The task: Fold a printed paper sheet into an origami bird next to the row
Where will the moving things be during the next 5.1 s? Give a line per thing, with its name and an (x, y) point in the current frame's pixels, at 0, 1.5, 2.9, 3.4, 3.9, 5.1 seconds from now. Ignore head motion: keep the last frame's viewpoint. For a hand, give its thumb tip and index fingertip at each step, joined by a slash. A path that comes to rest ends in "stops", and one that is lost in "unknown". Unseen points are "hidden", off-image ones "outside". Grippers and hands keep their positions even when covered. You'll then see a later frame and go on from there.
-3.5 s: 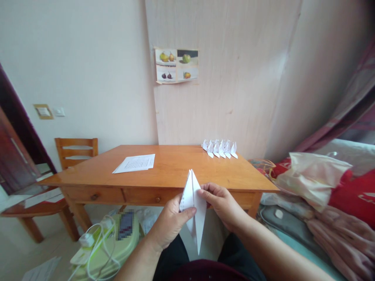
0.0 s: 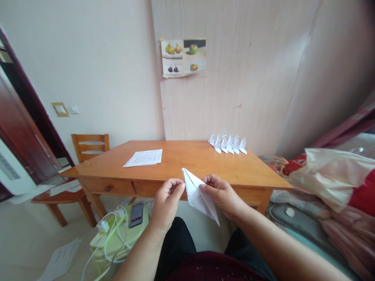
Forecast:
white kite-shaped folded printed paper: (200, 195) (197, 212) (195, 211) (186, 216) (183, 216) (182, 220)
left hand: (184, 185)/(184, 185) (186, 181)/(187, 186) (188, 183)/(189, 186) (179, 184)/(179, 190) (174, 187)/(176, 189) (174, 188)/(176, 193)
right hand: (202, 185)/(204, 186) (194, 179)/(196, 188) (193, 181)/(195, 184) (183, 182)/(186, 187) (179, 183)/(183, 188) (178, 187)/(181, 188)

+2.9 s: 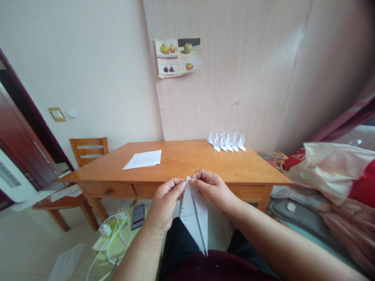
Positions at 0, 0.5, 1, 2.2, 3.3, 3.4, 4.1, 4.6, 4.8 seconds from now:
white kite-shaped folded printed paper: (195, 211) (185, 217) (183, 217) (182, 221) (182, 222) (182, 222) (181, 215) (183, 217) (183, 218)
left hand: (187, 183)/(188, 186) (177, 185)/(178, 190) (173, 187)/(176, 190) (173, 189)/(175, 193) (175, 189)/(176, 193) (175, 189)/(176, 193) (177, 189)/(176, 194) stops
right hand: (192, 181)/(194, 184) (181, 182)/(185, 187) (177, 184)/(182, 188) (177, 188)/(180, 189) (176, 189)/(182, 189) (177, 189)/(181, 188) (176, 188)/(179, 188) (178, 187)/(179, 189) (179, 186)/(180, 189)

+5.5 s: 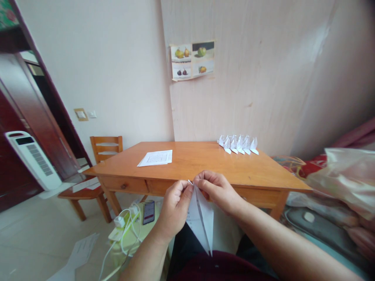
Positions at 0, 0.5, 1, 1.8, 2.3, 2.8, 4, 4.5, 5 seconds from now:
white kite-shaped folded printed paper: (201, 215) (202, 217) (201, 213) (203, 211) (201, 208) (200, 208) (197, 205) (197, 208) (199, 210)
left hand: (194, 188)/(195, 192) (195, 188)/(195, 193) (195, 190)/(195, 193) (195, 195)/(191, 184) (195, 195)/(185, 179) (203, 201)/(198, 184) (192, 184)/(192, 180) (191, 182)/(192, 185) (190, 189)/(193, 191)
right hand: (196, 180)/(199, 188) (197, 181)/(198, 187) (197, 180)/(198, 185) (199, 177)/(200, 182) (201, 174)/(203, 179) (201, 174)/(201, 178) (198, 177)/(198, 179) (196, 181)/(198, 184) (199, 177)/(200, 181)

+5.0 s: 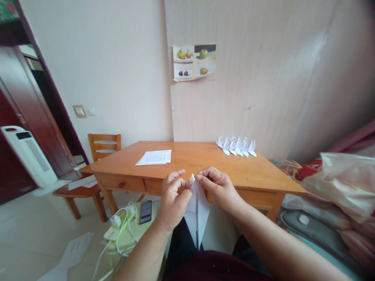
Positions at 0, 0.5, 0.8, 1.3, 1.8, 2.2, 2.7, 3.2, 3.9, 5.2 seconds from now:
white kite-shaped folded printed paper: (197, 209) (198, 204) (195, 200) (192, 204) (193, 200) (194, 204) (193, 204) (193, 198) (197, 197) (208, 183)
left hand: (188, 189)/(191, 191) (186, 194)/(189, 195) (189, 191)/(191, 186) (187, 183)/(186, 181) (186, 182)/(182, 176) (187, 181)/(183, 173) (186, 180)/(184, 176) (184, 179)/(183, 174) (192, 185)/(192, 178) (200, 172)/(198, 171)
right hand: (198, 177)/(198, 181) (201, 175)/(201, 178) (200, 175)/(199, 179) (200, 181)/(199, 170) (196, 197)/(195, 196) (197, 198)/(201, 201) (193, 207)/(195, 204) (194, 204)/(195, 201) (197, 198)/(194, 201) (213, 186)/(210, 189)

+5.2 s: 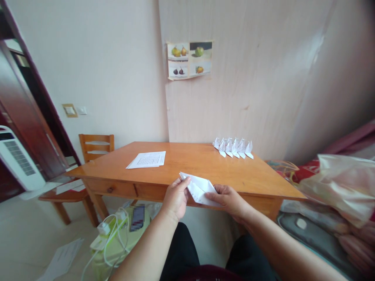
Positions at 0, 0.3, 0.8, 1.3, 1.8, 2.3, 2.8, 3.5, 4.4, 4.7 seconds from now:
white kite-shaped folded printed paper: (201, 190) (206, 183) (210, 166) (207, 154) (206, 154) (206, 153) (205, 155) (205, 155) (205, 158) (208, 163)
left hand: (192, 178)/(190, 177) (191, 168)/(190, 168) (181, 153)/(184, 153) (188, 144)/(190, 147) (202, 146)/(201, 147) (200, 146)/(202, 148) (197, 143)/(198, 145) (195, 142)/(195, 144) (195, 145)/(192, 144) (201, 151)/(202, 150)
right hand: (206, 194)/(204, 197) (212, 185)/(210, 188) (213, 168)/(212, 172) (208, 156)/(207, 158) (207, 155)/(206, 158) (208, 155)/(206, 158) (207, 157)/(205, 160) (206, 157)/(205, 161) (206, 159)/(205, 163) (209, 164)/(211, 166)

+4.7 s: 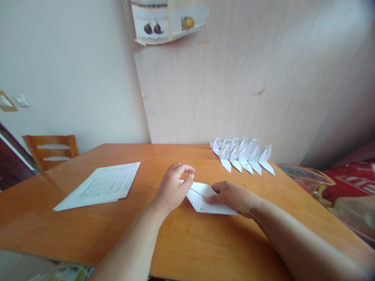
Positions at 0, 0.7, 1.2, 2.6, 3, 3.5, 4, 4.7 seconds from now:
left hand: (191, 175)/(194, 172) (198, 193)/(198, 192) (197, 191)/(197, 191) (195, 205)/(202, 202) (192, 206)/(201, 203) (189, 192)/(194, 191) (196, 204)/(198, 203) (193, 208)/(195, 206)
right hand: (206, 203)/(209, 204) (209, 192)/(206, 190) (207, 206)/(202, 200) (220, 199)/(216, 200) (214, 196)/(211, 198) (211, 205)/(208, 207) (207, 206)/(208, 206) (209, 208)/(208, 204)

